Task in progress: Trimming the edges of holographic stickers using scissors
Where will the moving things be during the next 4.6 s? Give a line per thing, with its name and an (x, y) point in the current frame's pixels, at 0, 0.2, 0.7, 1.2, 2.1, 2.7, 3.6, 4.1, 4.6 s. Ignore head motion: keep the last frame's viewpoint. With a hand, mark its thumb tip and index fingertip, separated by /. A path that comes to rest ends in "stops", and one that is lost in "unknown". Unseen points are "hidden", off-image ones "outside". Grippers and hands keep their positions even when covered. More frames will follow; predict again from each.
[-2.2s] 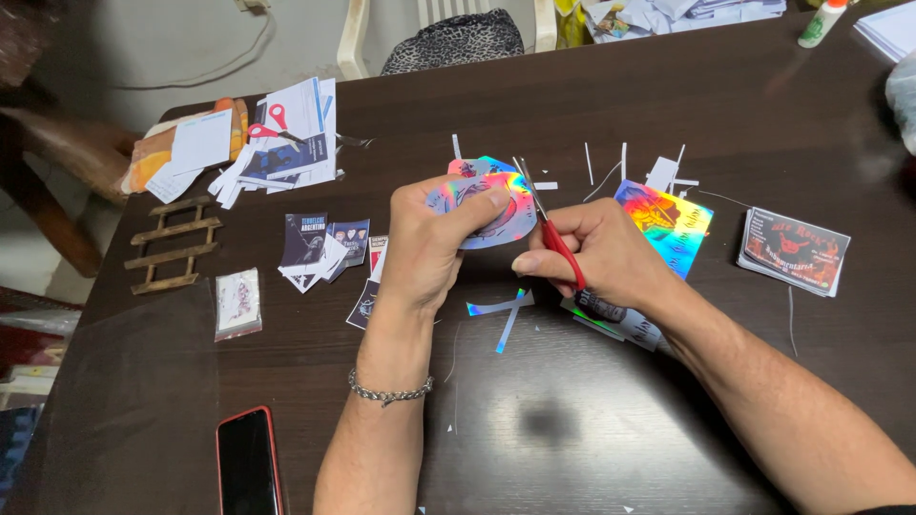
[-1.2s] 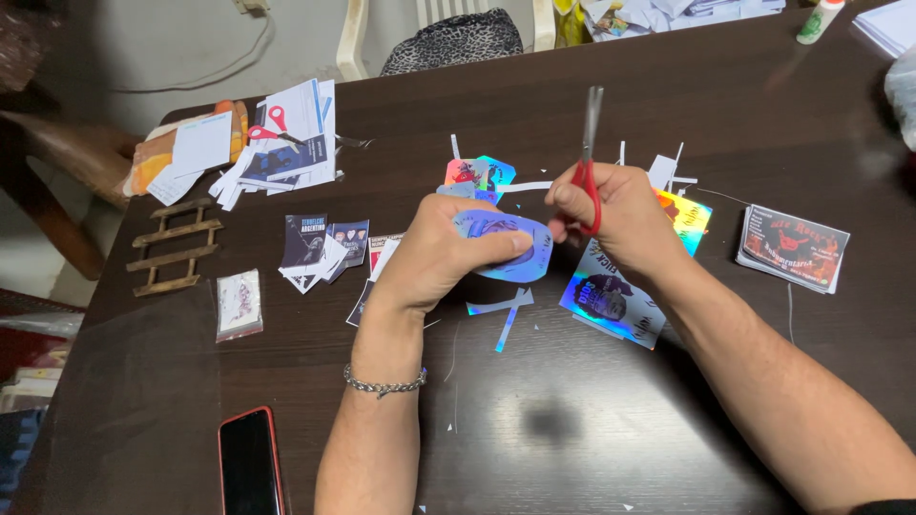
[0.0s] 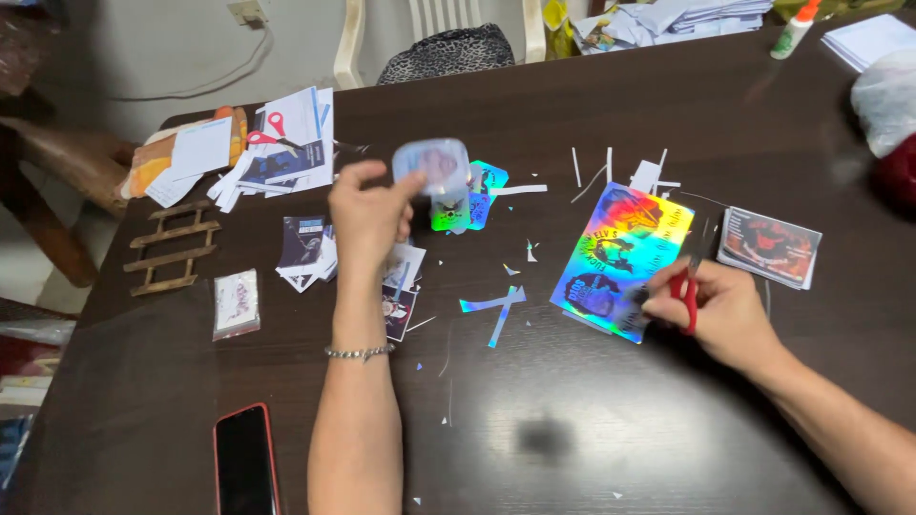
red-handled scissors: (687, 286) (710, 276) (717, 257) (752, 237) (702, 274) (730, 264) (738, 258) (694, 292) (704, 299)
rounded holographic sticker: (432, 167) (455, 203) stops
holographic sheet with three portraits: (623, 260) (623, 260) (697, 257) (720, 258) (592, 393) (574, 378) (590, 387) (621, 382) (626, 354)
small white rectangular paper offcut: (646, 176) (646, 176) (646, 176) (646, 176) (649, 287) (655, 270) stops
left hand: (420, 174)/(387, 171) (421, 179)/(394, 182) (496, 251)/(478, 214) (613, 312)/(596, 255) (529, 470)/(508, 403) (511, 399)/(489, 325) (519, 394)/(499, 331) (516, 389)/(520, 313) (495, 349)/(499, 350)
right hand: (648, 304)/(657, 300) (667, 294)/(673, 283) (672, 270)/(675, 262) (709, 242)/(704, 245) (679, 302)/(660, 268) (696, 277)/(688, 249) (702, 266)/(684, 246) (643, 329)/(654, 269) (655, 310)/(680, 265)

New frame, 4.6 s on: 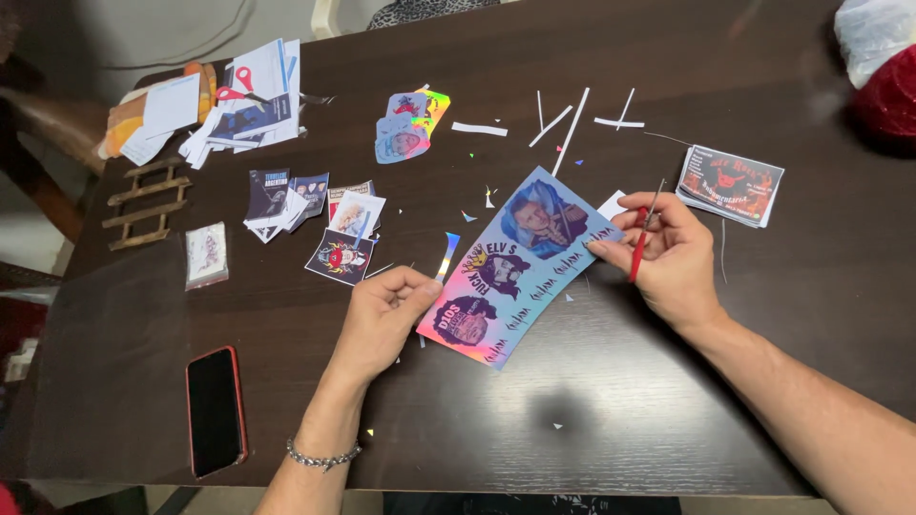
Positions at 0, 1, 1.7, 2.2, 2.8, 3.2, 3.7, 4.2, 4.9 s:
red-handled scissors: (643, 232) (617, 257) (626, 237) (592, 264) (523, 269) (444, 238) (443, 224) (501, 123) (618, 51)
holographic sheet with three portraits: (518, 267) (477, 213) (433, 157) (410, 53) (292, 40) (197, 39) (247, 29) (250, 31) (467, 142)
left hand: (436, 286)/(443, 288) (484, 266)/(470, 245) (482, 201)/(465, 197) (464, 129)/(448, 89) (354, 107)/(349, 89) (261, 87)/(251, 74) (304, 84)/(291, 80) (307, 95)/(283, 73) (415, 180)/(383, 133)
right hand: (595, 245)/(622, 199) (565, 281)/(588, 224) (577, 259)/(585, 221) (550, 279)/(551, 251) (484, 311)/(483, 299) (414, 298)/(426, 274) (414, 263)/(422, 241) (457, 179)/(458, 130) (534, 96)/(568, 35)

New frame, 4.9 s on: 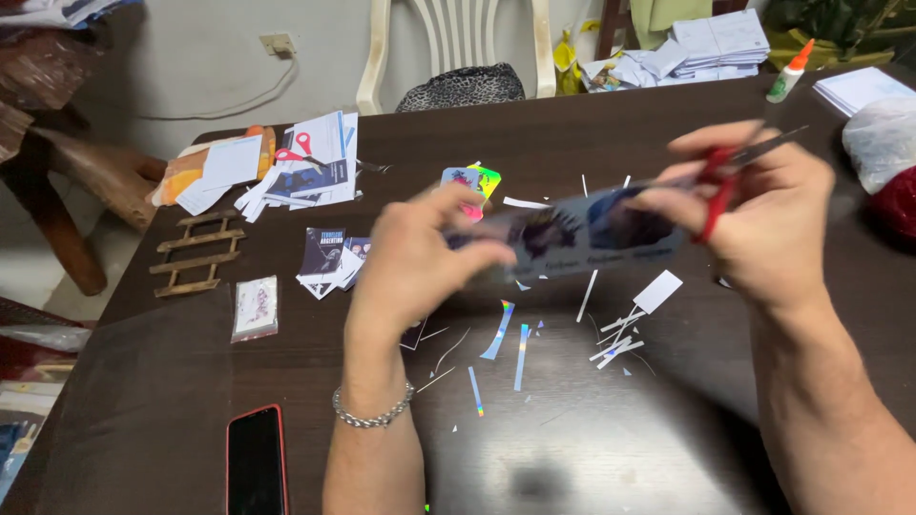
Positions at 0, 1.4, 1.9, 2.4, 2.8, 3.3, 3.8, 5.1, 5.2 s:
red-handled scissors: (727, 167) (524, 296) stops
holographic sheet with three portraits: (572, 229) (485, 121) stops
left hand: (517, 258)/(487, 213) (441, 166)/(446, 184) stops
right hand: (642, 196)/(676, 149) (500, 329)/(501, 309) (498, 326)/(499, 305) (498, 326)/(499, 307) (495, 327)/(497, 309) (493, 327)/(496, 310) stops

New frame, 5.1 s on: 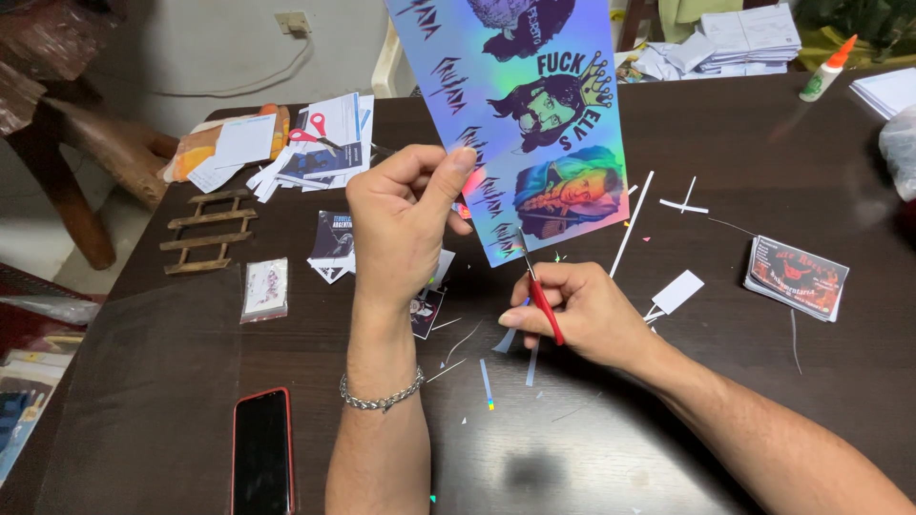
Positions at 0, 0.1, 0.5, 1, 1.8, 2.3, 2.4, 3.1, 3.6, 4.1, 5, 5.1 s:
red-handled scissors: (537, 290) (537, 291) (537, 292) (542, 287) (548, 285) (550, 283) (551, 282) (554, 275) (562, 268) (574, 270) (569, 276) (568, 277)
holographic sheet with three portraits: (518, 104) (518, 106) (521, 106) (536, 111) (552, 116) (559, 121) (560, 119) (575, 122) (585, 130) stops
left hand: (468, 151)/(472, 172) (469, 151)/(470, 172) (471, 151)/(473, 170) (484, 158)/(485, 174) (494, 162)/(495, 178) (502, 165)/(501, 183) (504, 167)/(503, 188) (512, 182)/(507, 212) (522, 186)/(522, 214) (534, 189)/(531, 217) (531, 195)/(527, 225) (529, 195)/(529, 223)
right hand: (503, 320)/(508, 308) (504, 320)/(508, 308) (499, 320)/(510, 316) (507, 322)/(511, 312) (508, 315)/(520, 317) (513, 309)/(521, 314) (511, 309)/(520, 311) (520, 311)/(517, 302) (545, 303)/(514, 309) (532, 309)/(537, 309) stops

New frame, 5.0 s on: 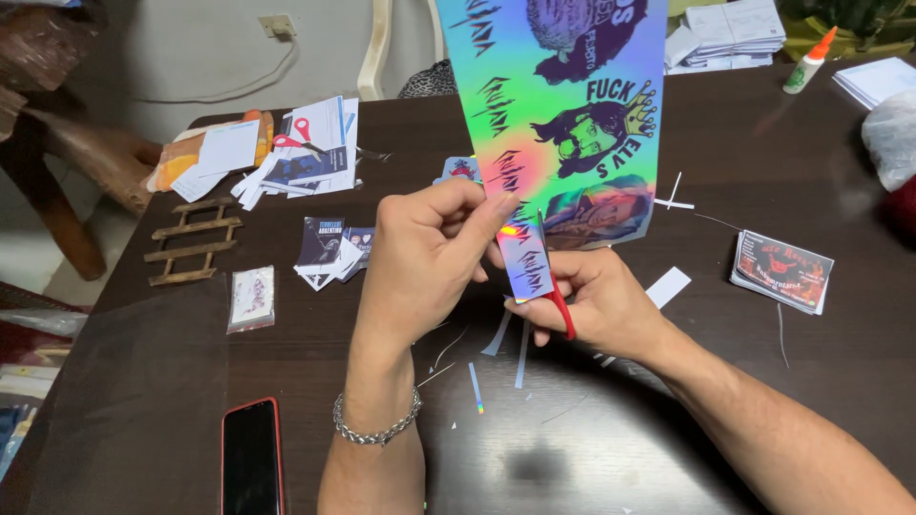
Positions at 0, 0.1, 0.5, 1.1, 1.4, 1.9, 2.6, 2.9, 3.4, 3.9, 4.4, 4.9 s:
holographic sheet with three portraits: (558, 129) (562, 130) (557, 132) (562, 138) (569, 146) (578, 152) (577, 163) (581, 169) (583, 178) (564, 191) (574, 199) (585, 206)
left hand: (508, 200)/(506, 230) (506, 201)/(508, 229) (506, 203)/(505, 232) (511, 208)/(509, 237) (516, 213)/(514, 244) (526, 219)/(521, 249) (527, 230)/(509, 262) (531, 238)/(507, 272) (539, 245)/(516, 265) (526, 220)/(505, 255) (538, 223)/(476, 263) (542, 233)/(520, 268)
right hand: (515, 312)/(520, 312) (512, 314)/(519, 313) (505, 313)/(515, 316) (506, 312)/(516, 318) (508, 313)/(521, 314) (512, 311)/(525, 315) (521, 321)/(532, 308) (523, 320)/(539, 309) (520, 313)/(537, 307) (507, 313)/(533, 321) (513, 312)/(525, 316) (525, 306)/(541, 315)

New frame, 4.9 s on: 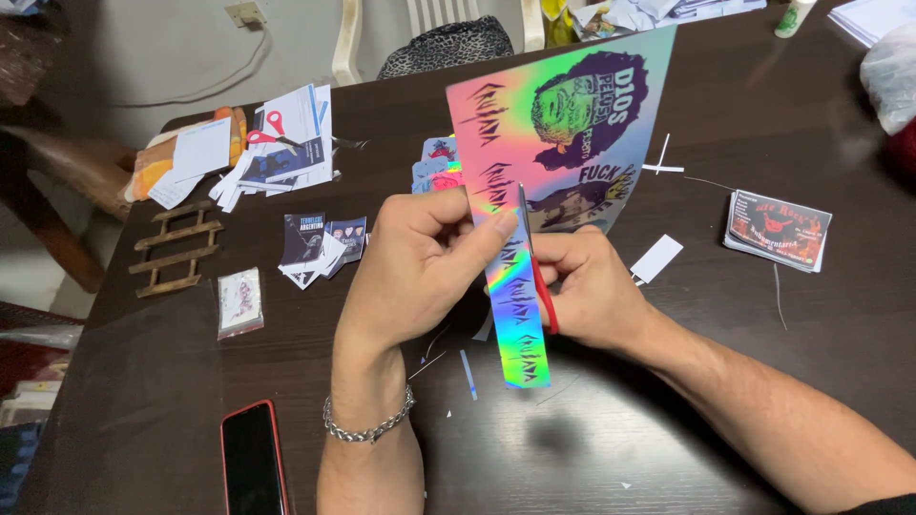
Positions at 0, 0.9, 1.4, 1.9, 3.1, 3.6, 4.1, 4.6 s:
holographic sheet with three portraits: (552, 183) (536, 197) (543, 199) (541, 202) (540, 215) (545, 218) (526, 224) (528, 228)
left hand: (508, 216)/(490, 255) (493, 202)/(450, 247) (500, 207)/(442, 250) (507, 218)/(456, 254) (503, 207)/(448, 247) (510, 212)/(466, 251) (490, 191)/(488, 223) (502, 197)/(500, 222)
right hand: (504, 291)/(521, 299) (502, 296)/(521, 304) (497, 296)/(504, 297) (508, 290)/(546, 296) (495, 297)/(530, 301) (508, 286)/(538, 294) (503, 302)/(519, 304) (503, 291)/(546, 297)

